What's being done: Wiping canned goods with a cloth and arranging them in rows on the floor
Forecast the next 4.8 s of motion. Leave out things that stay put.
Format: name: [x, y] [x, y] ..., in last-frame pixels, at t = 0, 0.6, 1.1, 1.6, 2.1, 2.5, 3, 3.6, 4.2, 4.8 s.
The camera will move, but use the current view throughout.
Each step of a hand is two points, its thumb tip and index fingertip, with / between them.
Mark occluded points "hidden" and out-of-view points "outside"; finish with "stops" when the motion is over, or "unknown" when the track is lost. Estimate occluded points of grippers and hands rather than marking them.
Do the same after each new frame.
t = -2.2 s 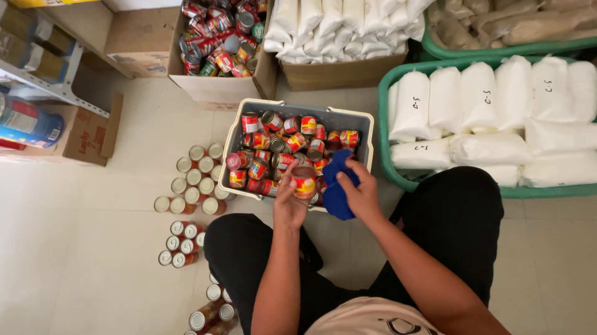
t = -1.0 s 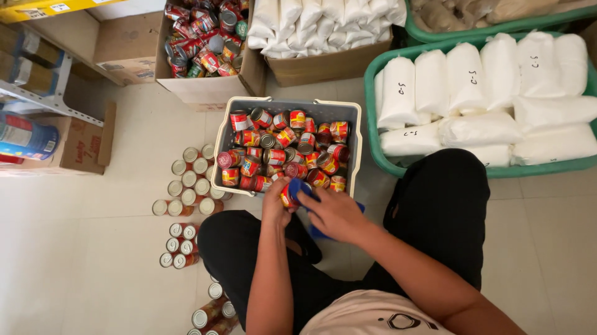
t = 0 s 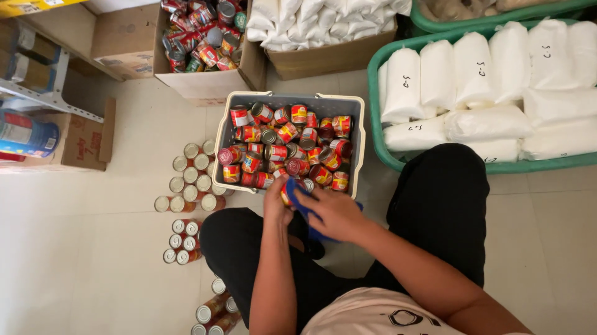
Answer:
blue cloth: [300, 198] [319, 197] [293, 208] [298, 195] [296, 196] [311, 202] [317, 200] [329, 196] [322, 189] [324, 194]
red and yellow can with a red lid: [290, 193] [293, 193] [291, 187] [291, 195] [289, 192] [292, 194] [290, 193] [283, 176] [305, 180] [303, 180]
left hand: [286, 173]/[288, 180] [283, 173]/[291, 178] [280, 176]/[283, 180] [289, 177]/[290, 182] [285, 173]/[285, 180] [282, 177]/[284, 181] [284, 175]/[285, 180] [265, 169]/[285, 170] [297, 175]/[296, 182] [298, 176]/[293, 182]
right hand: [311, 215]/[295, 192] [318, 186]/[318, 180] [295, 215]/[292, 210] [303, 206]/[301, 202] [303, 205]/[298, 200] [309, 198]/[306, 191] [312, 192]/[310, 183] [322, 179]/[327, 171] [320, 177]/[320, 169] [322, 179]/[325, 172]

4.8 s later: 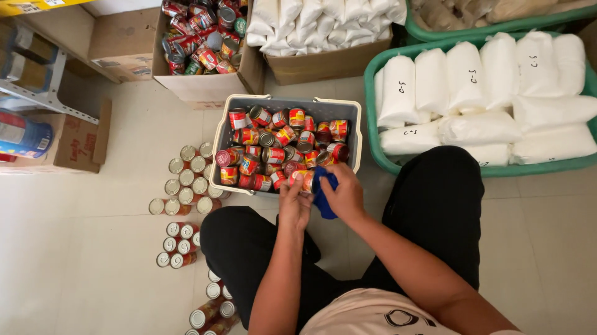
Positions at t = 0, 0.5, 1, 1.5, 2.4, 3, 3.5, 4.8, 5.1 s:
blue cloth: [324, 194] [323, 191] [305, 189] [312, 189] [315, 186] [312, 186] [318, 184] [306, 189] [321, 175]
red and yellow can with a red lid: [302, 181] [296, 176] [303, 177] hidden hidden hidden [311, 198] hidden [308, 198]
left hand: [297, 177]/[292, 182] [293, 172]/[287, 169] [284, 175]/[304, 166] [295, 176]/[301, 171] [297, 175]/[303, 175] [298, 179]/[303, 176] [301, 174]/[305, 181] [290, 173]/[306, 181] [279, 178]/[309, 181]
right hand: [321, 179]/[324, 172] [320, 174]/[326, 170] [303, 190]/[304, 181] [309, 181]/[313, 172] [310, 178]/[315, 169] [309, 180]/[314, 174] [316, 170]/[318, 169] [302, 173]/[307, 168] [322, 160]/[324, 158]

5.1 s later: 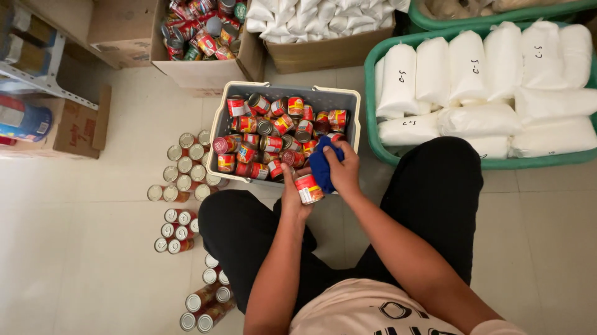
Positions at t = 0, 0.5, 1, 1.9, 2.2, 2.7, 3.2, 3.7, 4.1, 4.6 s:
blue cloth: [323, 164] [315, 188] [331, 184] hidden hidden hidden [328, 176] [325, 191] [318, 193] [318, 191]
red and yellow can with a red lid: [308, 187] [305, 190] [274, 192] [254, 295] [254, 280] [254, 274] hidden hidden hidden hidden
left hand: [280, 165]/[310, 170] [290, 167]/[303, 166] [233, 180]/[261, 167] [259, 288]/[245, 296] [267, 283]/[246, 277] [264, 279]/[248, 281] [233, 227]/[211, 217] [238, 162]/[223, 140] [241, 160]/[229, 139] [240, 158]/[235, 142]
right hand: [325, 149]/[327, 147] [307, 180]/[310, 174] [329, 166]/[332, 160] [338, 170]/[342, 176] [330, 180]/[334, 183] [338, 178]/[336, 181] [326, 178]/[330, 180] [320, 179]/[324, 180] stops

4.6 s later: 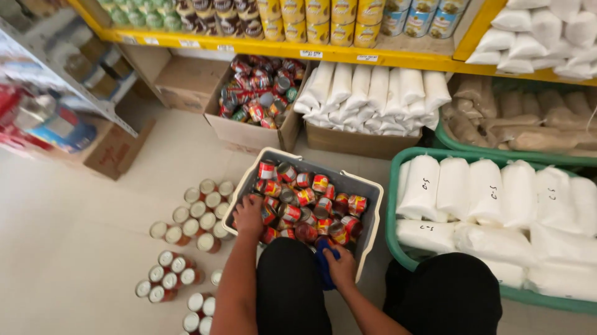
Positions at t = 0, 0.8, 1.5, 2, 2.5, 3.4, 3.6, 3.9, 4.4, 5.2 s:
blue cloth: [325, 261] [345, 236] [340, 238] [341, 239] [326, 241] [344, 238] [330, 244] [339, 240] [337, 240] [322, 247]
red and yellow can with a red lid: [254, 202] [311, 220] [327, 239] [328, 239] [318, 232] [320, 232] [315, 230] [323, 239] [323, 238] [308, 232]
left hand: [257, 214]/[257, 198] [303, 220]/[302, 205] [316, 222]/[326, 226] [316, 220]/[328, 219] [309, 213]/[319, 220] [302, 216]/[315, 222] [306, 214]/[320, 226] [316, 221]/[327, 229] [312, 218]/[322, 227] [300, 220]/[315, 231]
right hand: [326, 250]/[329, 250] [356, 220]/[358, 220] [338, 225]/[341, 220] [338, 223]/[342, 223] [323, 233]/[327, 226] [343, 221]/[346, 222] [326, 231]/[331, 225] [337, 223]/[341, 219] [336, 224]/[338, 220] [318, 245]/[318, 235]

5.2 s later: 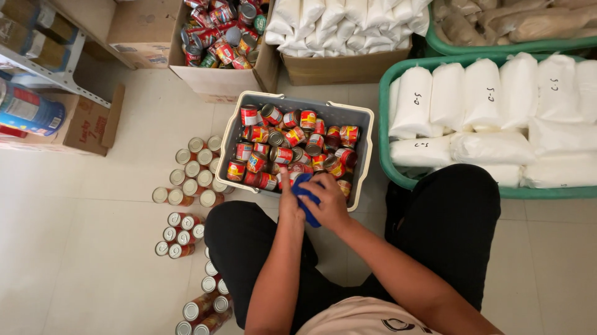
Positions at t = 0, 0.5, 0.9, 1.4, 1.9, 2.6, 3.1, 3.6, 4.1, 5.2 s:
blue cloth: [306, 197] [311, 193] [317, 187] [314, 193] [320, 198] [316, 191] [326, 198] [330, 196] [333, 199] [335, 210]
red and yellow can with a red lid: [295, 181] [300, 183] [299, 184] [292, 184] [295, 181] [302, 180] [307, 182] [316, 191] [317, 191] [311, 191]
left hand: [283, 172]/[301, 180] [293, 169]/[304, 178] [288, 167]/[296, 180] [286, 169]/[293, 179] [294, 168]/[288, 171] [315, 187]/[301, 159] [319, 193]/[307, 161] [324, 198]/[318, 167] [320, 201]/[318, 168] [311, 200]/[312, 169]
right hand: [302, 195]/[299, 186] [305, 192]/[303, 186] [313, 188]/[314, 182] [310, 193]/[310, 187] [313, 196]/[313, 189] [309, 189]/[306, 185] [314, 192]/[308, 186] [320, 186]/[318, 180] [325, 186]/[324, 184] [320, 198]/[320, 192]

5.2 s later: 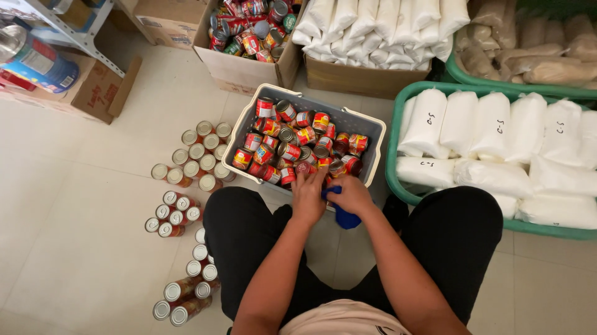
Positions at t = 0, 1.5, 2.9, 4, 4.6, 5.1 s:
blue cloth: [342, 210] [335, 194] [330, 208] [362, 214] [344, 218] [341, 215]
red and yellow can with a red lid: [322, 189] [323, 186] [299, 173] [263, 283] [241, 286] hidden
left hand: [320, 197]/[327, 167] [325, 194]/[324, 163] [317, 172]/[297, 160] [270, 274]/[262, 275] [240, 283]/[231, 285] [226, 295]/[222, 289]
right hand: [329, 197]/[330, 191] [329, 183]/[329, 177] [320, 190]/[323, 186] [331, 200]/[333, 198] [326, 205]/[327, 198] [322, 203]/[325, 198]

